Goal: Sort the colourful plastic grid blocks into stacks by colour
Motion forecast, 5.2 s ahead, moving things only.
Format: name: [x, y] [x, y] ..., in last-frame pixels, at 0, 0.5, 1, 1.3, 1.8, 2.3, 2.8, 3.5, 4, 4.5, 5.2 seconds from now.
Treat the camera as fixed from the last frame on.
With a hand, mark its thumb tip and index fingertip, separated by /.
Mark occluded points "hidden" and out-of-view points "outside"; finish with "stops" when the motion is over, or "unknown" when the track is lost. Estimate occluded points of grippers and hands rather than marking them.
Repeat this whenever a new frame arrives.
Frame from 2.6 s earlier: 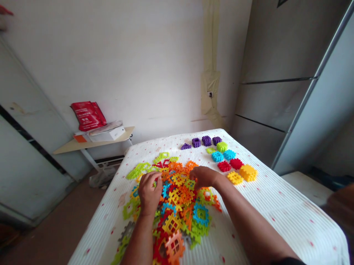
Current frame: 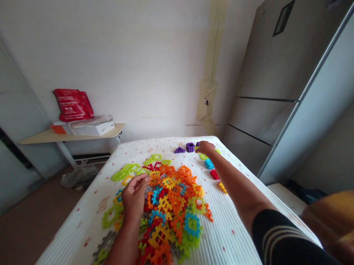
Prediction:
lime green window grid block: [196, 161] [203, 156] [204, 156] [204, 156] [204, 156] [204, 156] [204, 156] [204, 156] [204, 156] hidden hidden
lime green window grid block: [165, 163] [165, 163] [165, 163] [165, 163] [161, 162] [154, 180] [147, 176] [157, 178] [201, 149] [202, 152] [204, 156]
left hand: [147, 178]/[146, 175] [147, 179]/[146, 177] [146, 179]/[145, 177] [145, 179]/[144, 177] [147, 179]/[147, 177] [149, 180]/[148, 179] [146, 179]/[139, 174] [153, 180]/[149, 174] [147, 178]/[145, 174] stops

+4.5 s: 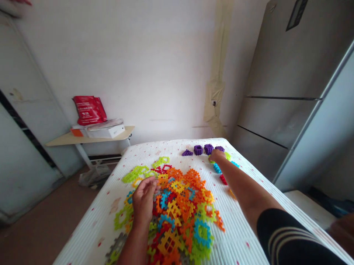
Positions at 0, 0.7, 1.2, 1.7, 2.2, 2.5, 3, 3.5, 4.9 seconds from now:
lime green window grid block: [128, 178] [128, 178] [132, 177] [136, 175] [140, 174] [139, 176] [164, 189] [156, 186] [173, 190]
left hand: [156, 181]/[154, 178] [157, 183]/[156, 179] [131, 175]/[131, 169] [141, 175]/[138, 172] [137, 175]/[136, 171] [139, 182]/[141, 171] [161, 195]/[162, 176] [155, 188]/[153, 176] [162, 192]/[167, 182]

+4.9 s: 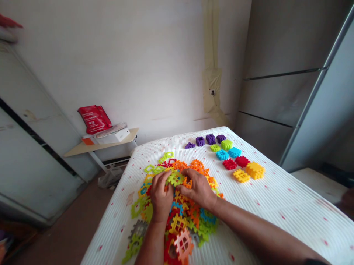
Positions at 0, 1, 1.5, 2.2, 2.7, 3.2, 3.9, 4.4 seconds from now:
lime green window grid block: [175, 179] [210, 143] [213, 147] stops
solid lime green square block: hidden [169, 181] [169, 181] [167, 178] [167, 178] [175, 170] [226, 143] hidden
left hand: [167, 182]/[170, 173] [162, 177]/[160, 173] [161, 178]/[161, 175] [167, 181]/[168, 179] [163, 179]/[161, 176] [161, 177]/[161, 174] [159, 178]/[158, 175] [164, 179]/[164, 175]
right hand: [180, 187]/[181, 176] [211, 145]/[214, 142] [213, 149]/[215, 144] [195, 152]/[196, 150] [170, 190]/[169, 176] [179, 174]/[179, 164] [225, 143]/[229, 140] [220, 141]/[223, 138]

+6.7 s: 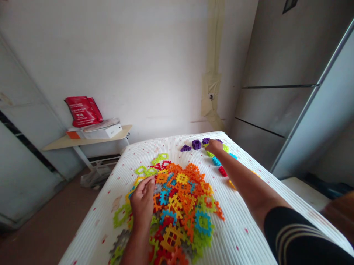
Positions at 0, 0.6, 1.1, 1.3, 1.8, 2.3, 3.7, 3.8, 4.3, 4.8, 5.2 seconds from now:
lime green open frame block: [163, 156] [163, 156] [163, 156] [163, 156] [164, 156] [159, 160] [166, 191] stops
lime green open frame block: [141, 171] [141, 171] [141, 171] [141, 171] [141, 171] hidden [151, 168] [148, 168] [151, 184] hidden hidden
left hand: [152, 180]/[152, 177] [153, 181]/[153, 178] [140, 167]/[141, 165] [151, 159]/[150, 158] [165, 156]/[159, 153] [161, 156]/[158, 156] [147, 171]/[151, 167] [147, 170]/[149, 166] [151, 191]/[153, 181] [154, 189]/[155, 176] [155, 184]/[157, 177]
right hand: [206, 149]/[208, 145] [209, 151]/[209, 148] [196, 167]/[196, 164] [202, 181]/[203, 183] [208, 185]/[206, 189] [206, 187]/[208, 194] [206, 188]/[208, 195] [206, 188]/[207, 194] [208, 186]/[207, 190] stops

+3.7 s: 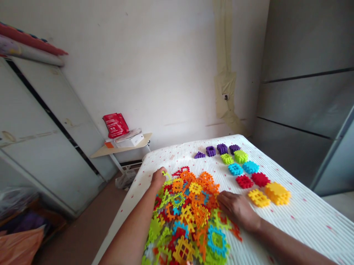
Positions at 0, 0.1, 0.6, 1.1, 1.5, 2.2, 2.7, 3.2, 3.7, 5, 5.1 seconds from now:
lime green open frame block: [166, 177] [164, 176] [165, 194] hidden hidden hidden hidden hidden hidden hidden hidden
lime green triangle block: hidden hidden hidden hidden hidden [167, 188] [169, 194] [173, 201] [168, 205] [193, 168] [199, 164]
left hand: [163, 179]/[166, 175] [162, 179]/[164, 175] [164, 201]/[167, 190] [169, 197]/[170, 184] [170, 193]/[171, 186] [164, 194]/[164, 185] [166, 199]/[168, 190] [171, 202]/[169, 190] [165, 204]/[161, 190] [157, 196]/[156, 190] [156, 196]/[155, 191]
right hand: [219, 202]/[222, 209] [219, 201]/[222, 208] [222, 199]/[221, 203] [222, 198]/[222, 202] [225, 200]/[223, 204] [219, 224]/[215, 224] [207, 201]/[203, 201] [179, 201]/[176, 202] [176, 207]/[171, 207] [200, 170]/[200, 170] [207, 164]/[207, 165]

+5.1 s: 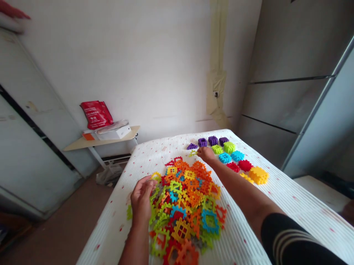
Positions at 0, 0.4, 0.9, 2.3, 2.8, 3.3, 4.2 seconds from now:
lime green round-hole block: hidden hidden hidden [155, 188] [158, 179] [165, 179] [196, 153]
left hand: [152, 181]/[150, 177] [153, 182]/[151, 179] [152, 185]/[153, 185] [149, 187]/[154, 185] [153, 185]/[151, 177] [158, 185]/[161, 183] [159, 184]/[161, 180]
right hand: [200, 153]/[199, 154] [199, 154]/[198, 154] [202, 158]/[200, 153] [203, 161]/[201, 161] [204, 160]/[201, 159] [178, 172]/[176, 170] [197, 157]/[197, 153]

